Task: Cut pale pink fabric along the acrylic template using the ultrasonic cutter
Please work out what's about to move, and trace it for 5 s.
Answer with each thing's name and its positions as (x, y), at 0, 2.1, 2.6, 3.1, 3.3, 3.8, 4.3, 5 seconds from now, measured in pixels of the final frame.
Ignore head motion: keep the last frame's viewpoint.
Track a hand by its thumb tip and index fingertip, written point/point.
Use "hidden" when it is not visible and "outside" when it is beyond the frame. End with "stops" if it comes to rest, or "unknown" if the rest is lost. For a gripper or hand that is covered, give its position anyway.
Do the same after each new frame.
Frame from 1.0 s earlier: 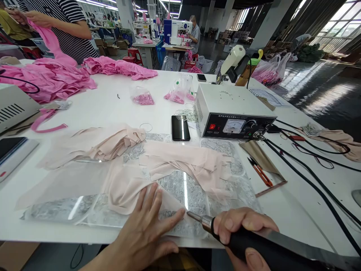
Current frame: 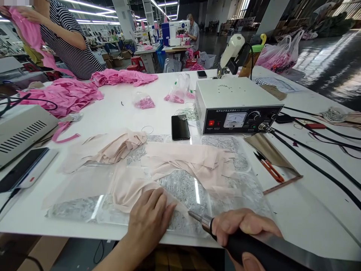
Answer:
black handheld ultrasonic cutter: (276, 254) hidden hidden (241, 226) (237, 225) (226, 217) (215, 211) (207, 206)
left hand: (170, 199)/(168, 202) (181, 245)/(184, 211) (181, 250)/(184, 210) (183, 252)/(184, 210) (185, 254)/(184, 210) (185, 255)/(183, 211) (184, 256)/(181, 209) (183, 255)/(181, 208)

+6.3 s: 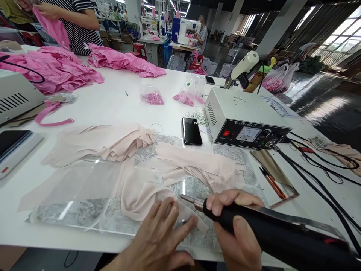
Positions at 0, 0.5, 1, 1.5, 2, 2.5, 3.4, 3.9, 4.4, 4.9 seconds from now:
black handheld ultrasonic cutter: (271, 232) outside outside outside outside outside outside outside outside outside
pale pink fabric piece: (148, 200) (154, 209) (152, 215) (149, 218) (155, 209) (153, 207) (153, 208) stops
left hand: (196, 264)/(196, 219) (165, 198)/(172, 198) (162, 204)/(164, 206) (169, 203)/(164, 202) (177, 198)/(185, 201) (185, 204)/(192, 206) (186, 208)/(185, 209) (185, 208)/(189, 211) (186, 210)/(186, 209) (185, 208)/(191, 209)
right hand: (237, 213)/(239, 209) (279, 262)/(275, 251) (287, 266)/(281, 252) (288, 257)/(283, 247) outside/(293, 268) outside outside/(285, 258) stops

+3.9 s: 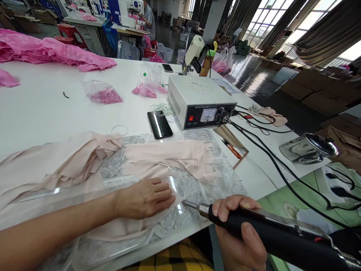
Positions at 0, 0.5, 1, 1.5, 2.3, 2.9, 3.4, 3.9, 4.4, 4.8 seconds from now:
black handheld ultrasonic cutter: (279, 233) (278, 232) (278, 231) (276, 230) (270, 227) (268, 230) (270, 233) (272, 235) (260, 228) (256, 225)
left hand: (169, 202)/(174, 203) (171, 204)/(171, 202) (169, 203)/(175, 200) (168, 203)/(176, 201) (168, 202)/(175, 201) (167, 203)/(176, 202) (167, 203)/(177, 201) (164, 201)/(173, 198) (160, 202)/(173, 198) (161, 204)/(174, 202)
right hand: (247, 219)/(244, 208) (248, 220)/(245, 208) (248, 219)/(244, 206) (243, 216)/(241, 206) (238, 213)/(237, 207) (237, 216)/(235, 213) (235, 216)/(234, 211) (239, 219)/(236, 214) (234, 214)/(233, 208) (235, 217)/(232, 210)

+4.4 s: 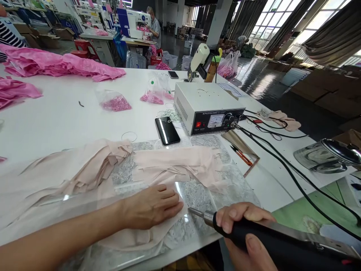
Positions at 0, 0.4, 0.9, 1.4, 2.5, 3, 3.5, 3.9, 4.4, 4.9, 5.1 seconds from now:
black handheld ultrasonic cutter: (282, 247) (277, 243) (266, 232) (266, 229) (284, 241) (301, 267) (282, 249) (268, 231) (264, 227) (284, 256) (287, 260)
pale pink fabric piece: (141, 230) (142, 231) (142, 231) (142, 231) (147, 233) (154, 233) (154, 237) (154, 235) (154, 234) (153, 239) (154, 238)
left hand: (169, 210)/(182, 206) (170, 212)/(184, 210) (170, 212)/(185, 212) (170, 212)/(185, 212) (172, 230)/(188, 219) (174, 225)/(184, 218) (178, 225)/(183, 218) (177, 226)/(183, 218) (177, 226)/(183, 219) (175, 216)/(181, 211) (173, 214)/(180, 211)
right hand: (251, 229)/(250, 222) (253, 232)/(248, 224) (242, 217)/(240, 211) (236, 215)/(235, 214) (252, 225)/(248, 220) (251, 243)/(250, 236) (251, 231)/(248, 227) (234, 215)/(235, 212) (231, 214)/(232, 214) (250, 241)/(243, 230) (254, 247)/(245, 235)

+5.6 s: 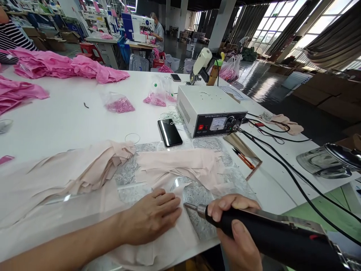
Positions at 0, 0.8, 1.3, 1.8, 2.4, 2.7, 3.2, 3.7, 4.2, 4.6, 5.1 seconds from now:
black handheld ultrasonic cutter: (271, 232) (276, 238) (280, 225) (294, 229) (277, 216) (275, 212) (271, 208) (290, 222) (278, 212) (288, 222) (282, 222)
pale pink fabric piece: (155, 239) (156, 241) (154, 245) (159, 242) (162, 237) (161, 234) (157, 233) (154, 236) (157, 235) (152, 236) (150, 235)
left hand: (176, 218)/(181, 214) (176, 219)/(182, 216) (174, 229)/(180, 228) (176, 225)/(185, 220) (186, 211)/(184, 196) (185, 216)/(185, 197) (181, 219)/(182, 200) (183, 222)/(184, 200) (182, 220)/(188, 196) (181, 223)/(188, 196) (182, 224)/(189, 197)
right hand: (235, 213)/(235, 212) (223, 213)/(228, 213) (238, 204)/(236, 197) (247, 203)/(247, 195) (236, 194)/(239, 187) (235, 192)/(237, 186) (237, 191)/(239, 184) (247, 204)/(246, 195) (241, 196)/(240, 190) (246, 207)/(243, 197) (239, 208)/(238, 197)

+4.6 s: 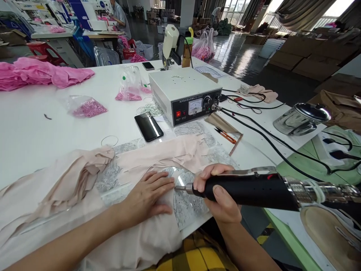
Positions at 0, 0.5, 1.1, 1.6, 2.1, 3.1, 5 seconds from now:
black handheld ultrasonic cutter: (253, 189) (249, 190) (251, 193) (247, 191) (248, 194) (248, 199) (233, 206)
pale pink fabric piece: (144, 233) (142, 233) (143, 235) (142, 234) (142, 235) (142, 236) outside
left hand: (172, 212)/(176, 186) (173, 213)/(177, 186) (174, 215)/(177, 188) (174, 214)/(177, 187) (174, 214)/(177, 187) (175, 214)/(177, 188) outside
right hand: (217, 185)/(216, 176) (211, 187)/(210, 178) (213, 188)/(212, 180) (207, 187)/(207, 181) (208, 193)/(208, 185) (205, 200)/(204, 193) unknown

